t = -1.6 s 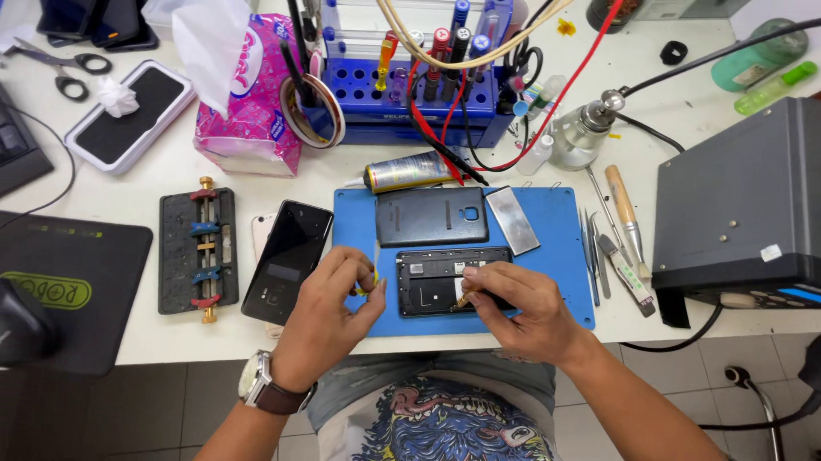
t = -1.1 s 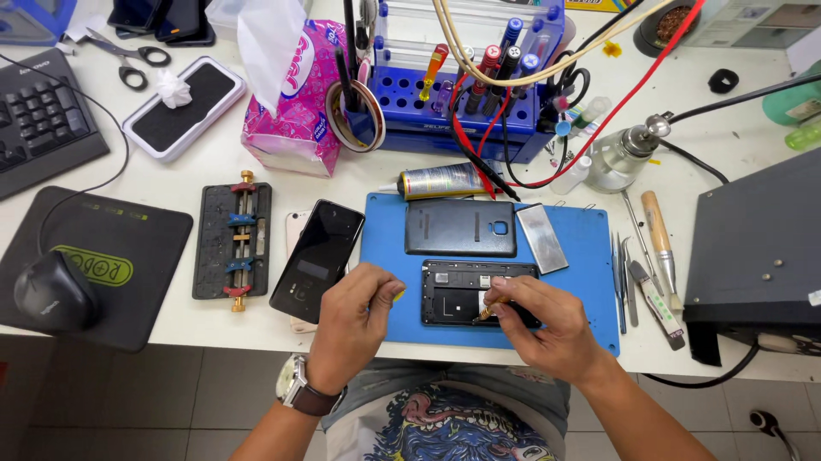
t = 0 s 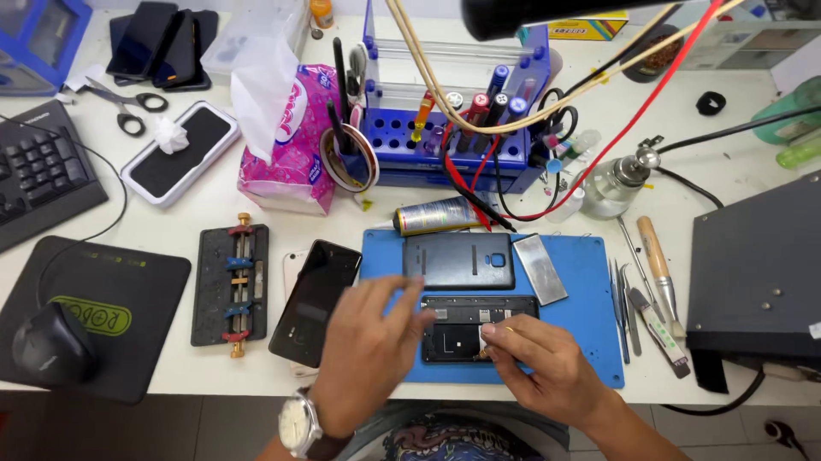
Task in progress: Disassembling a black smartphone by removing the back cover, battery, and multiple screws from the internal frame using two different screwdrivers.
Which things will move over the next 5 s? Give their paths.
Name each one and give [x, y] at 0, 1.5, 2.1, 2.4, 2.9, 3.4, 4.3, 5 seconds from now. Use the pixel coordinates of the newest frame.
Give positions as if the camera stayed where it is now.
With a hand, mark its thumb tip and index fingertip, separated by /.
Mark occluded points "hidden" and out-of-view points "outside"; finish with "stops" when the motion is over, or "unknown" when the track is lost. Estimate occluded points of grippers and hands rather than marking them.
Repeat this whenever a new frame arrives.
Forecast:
gold precision screwdriver: [486, 350] [511, 346] [498, 352] [501, 356] [487, 350] [518, 336] [560, 311] [546, 324]
left hand: [424, 298]/[412, 264] [468, 365]/[449, 352] [467, 363]/[447, 347] [466, 362]/[451, 334] [464, 363]/[445, 343] [486, 365]/[476, 345] [489, 347]/[484, 321] [458, 360]/[449, 298]
right hand: [493, 345]/[483, 325] [503, 352]/[501, 325] [491, 359]/[487, 338] [492, 360]/[490, 337] [486, 367]/[482, 347] [514, 348]/[525, 310] [550, 317]/[570, 283] [537, 324]/[547, 295]

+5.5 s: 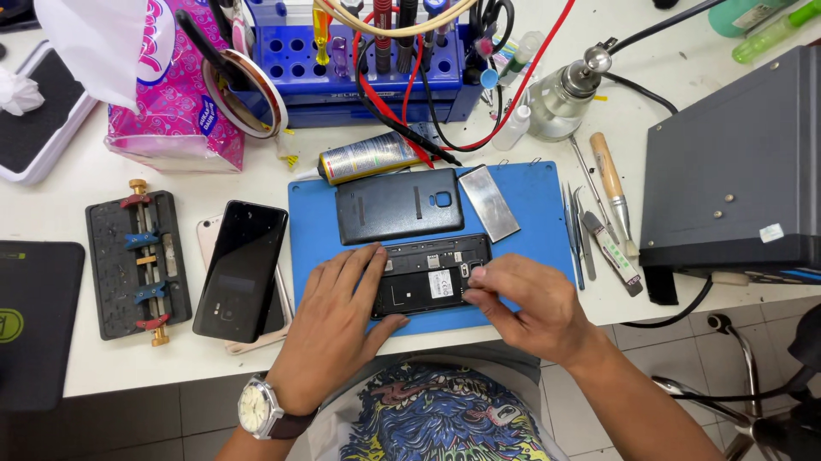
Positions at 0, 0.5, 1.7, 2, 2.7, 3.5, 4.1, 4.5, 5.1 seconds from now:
gold precision screwdriver: [477, 288] hidden [477, 301] [469, 302] [476, 303] [478, 298] [499, 282] [504, 283] [508, 283]
left hand: [404, 316]/[385, 251] [423, 315]/[402, 253] [413, 328]/[398, 263] [391, 322]/[373, 260] [410, 321]/[399, 266] [397, 323]/[381, 251] [410, 320]/[395, 263] stops
right hand: [474, 291]/[477, 269] [478, 312]/[458, 304] [486, 308]/[472, 290] [475, 310]/[461, 297] [469, 316]/[468, 286] [486, 300]/[481, 266] [496, 288]/[497, 252] [499, 290]/[499, 253] [503, 287]/[507, 248]

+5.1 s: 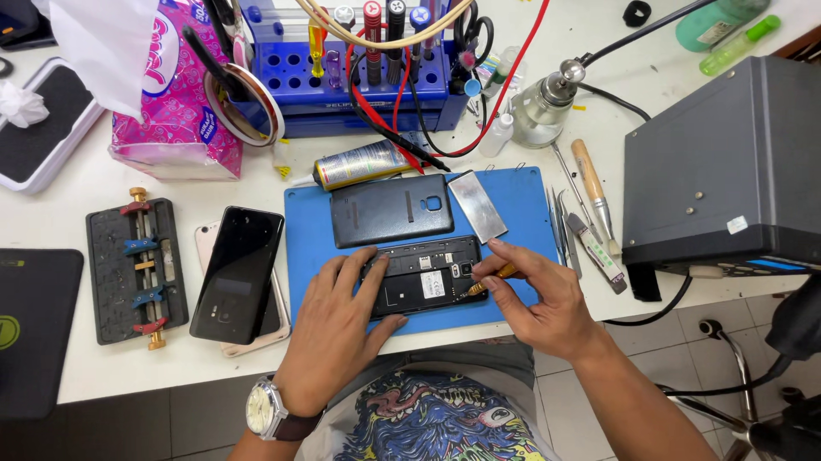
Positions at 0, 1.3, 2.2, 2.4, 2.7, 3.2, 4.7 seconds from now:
gold precision screwdriver: [494, 278] [476, 291] [478, 276] [447, 271] [410, 244] [377, 229] hidden
opened black smartphone with exposed frame: [423, 275] [422, 276] [421, 271] [413, 278] [413, 278] [407, 279] [416, 280]
left hand: [401, 318]/[384, 260] [401, 318]/[384, 259] [422, 309]/[406, 272] [410, 300]/[407, 300] [366, 276]/[365, 281] [356, 285]/[347, 257] [359, 265]/[356, 244]
right hand: [490, 283]/[492, 244] [480, 297]/[471, 269] [480, 282]/[483, 244] [453, 275]/[456, 235] [420, 243]/[422, 200] [376, 232]/[368, 195] [335, 256]/[317, 246]

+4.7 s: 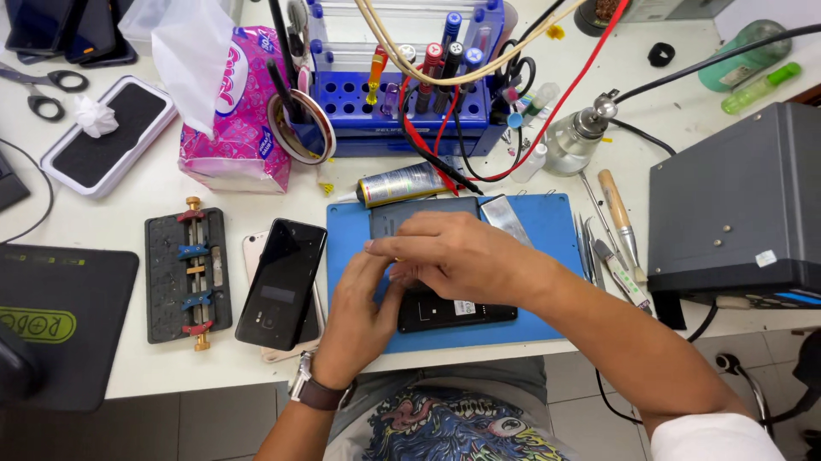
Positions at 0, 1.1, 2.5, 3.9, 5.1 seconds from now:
left hand: [403, 279]/[403, 260] [421, 314]/[399, 287] [419, 312]/[391, 286] [418, 311]/[399, 275] [402, 295]/[397, 283]
right hand: [394, 270]/[378, 259] [391, 287]/[401, 262] [418, 276]/[396, 275] [423, 269]/[410, 267] [415, 261]/[418, 261]

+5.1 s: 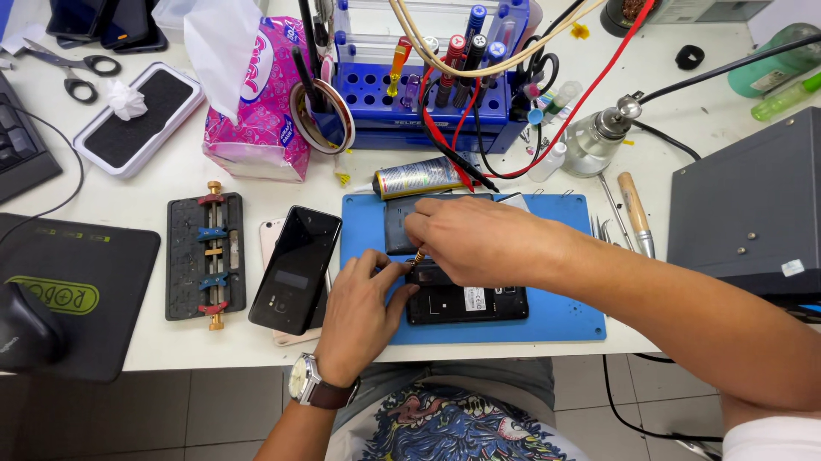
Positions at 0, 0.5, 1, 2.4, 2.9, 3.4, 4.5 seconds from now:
left hand: [412, 284]/[408, 272] [412, 286]/[407, 274] [411, 286]/[405, 277] [410, 287]/[399, 282] stops
right hand: [426, 250]/[429, 250] [433, 252]/[419, 258] [413, 271]/[404, 251] [424, 268]/[412, 264] [417, 285]/[402, 263] [413, 280]/[402, 270] [427, 274]/[404, 258]

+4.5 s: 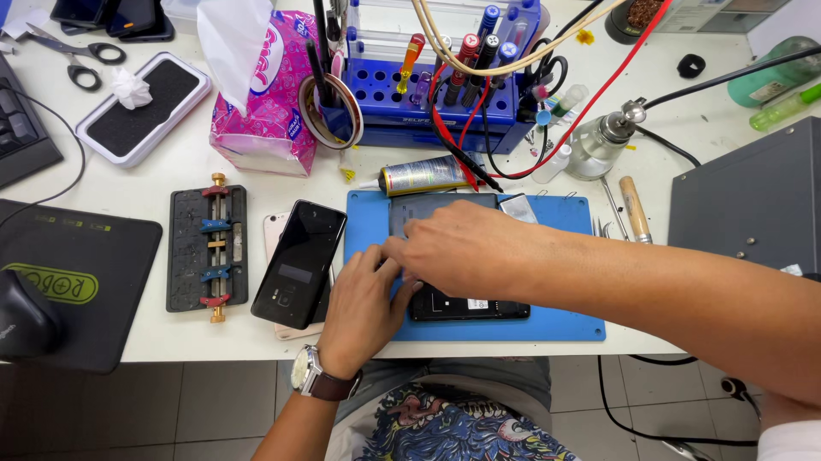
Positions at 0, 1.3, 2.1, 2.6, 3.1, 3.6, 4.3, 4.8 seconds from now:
gold precision screwdriver: hidden hidden [463, 242] [577, 234] [589, 274] [604, 261] stops
dark screwdriver with light blue cap: [543, 122] [543, 122] [543, 122] [543, 122] [543, 122] [543, 122] [527, 117] [563, 182]
opened black smartphone with exposed frame: [468, 297] [468, 294] [480, 284] [520, 271] [513, 277] [535, 247] stops
left hand: [413, 282]/[402, 283] [414, 284]/[402, 277] [418, 256]/[418, 260] [494, 270]/[487, 250] [536, 307]/[534, 269] [541, 140]/[541, 110] [534, 127]/[523, 111] [510, 215]/[502, 167]
right hand: [434, 271]/[411, 254] [439, 264]/[421, 259] [470, 238]/[464, 240] [566, 263]/[549, 242] [568, 285]/[574, 275] [566, 203]/[571, 187] [573, 147]/[608, 105] [542, 211]/[545, 156]

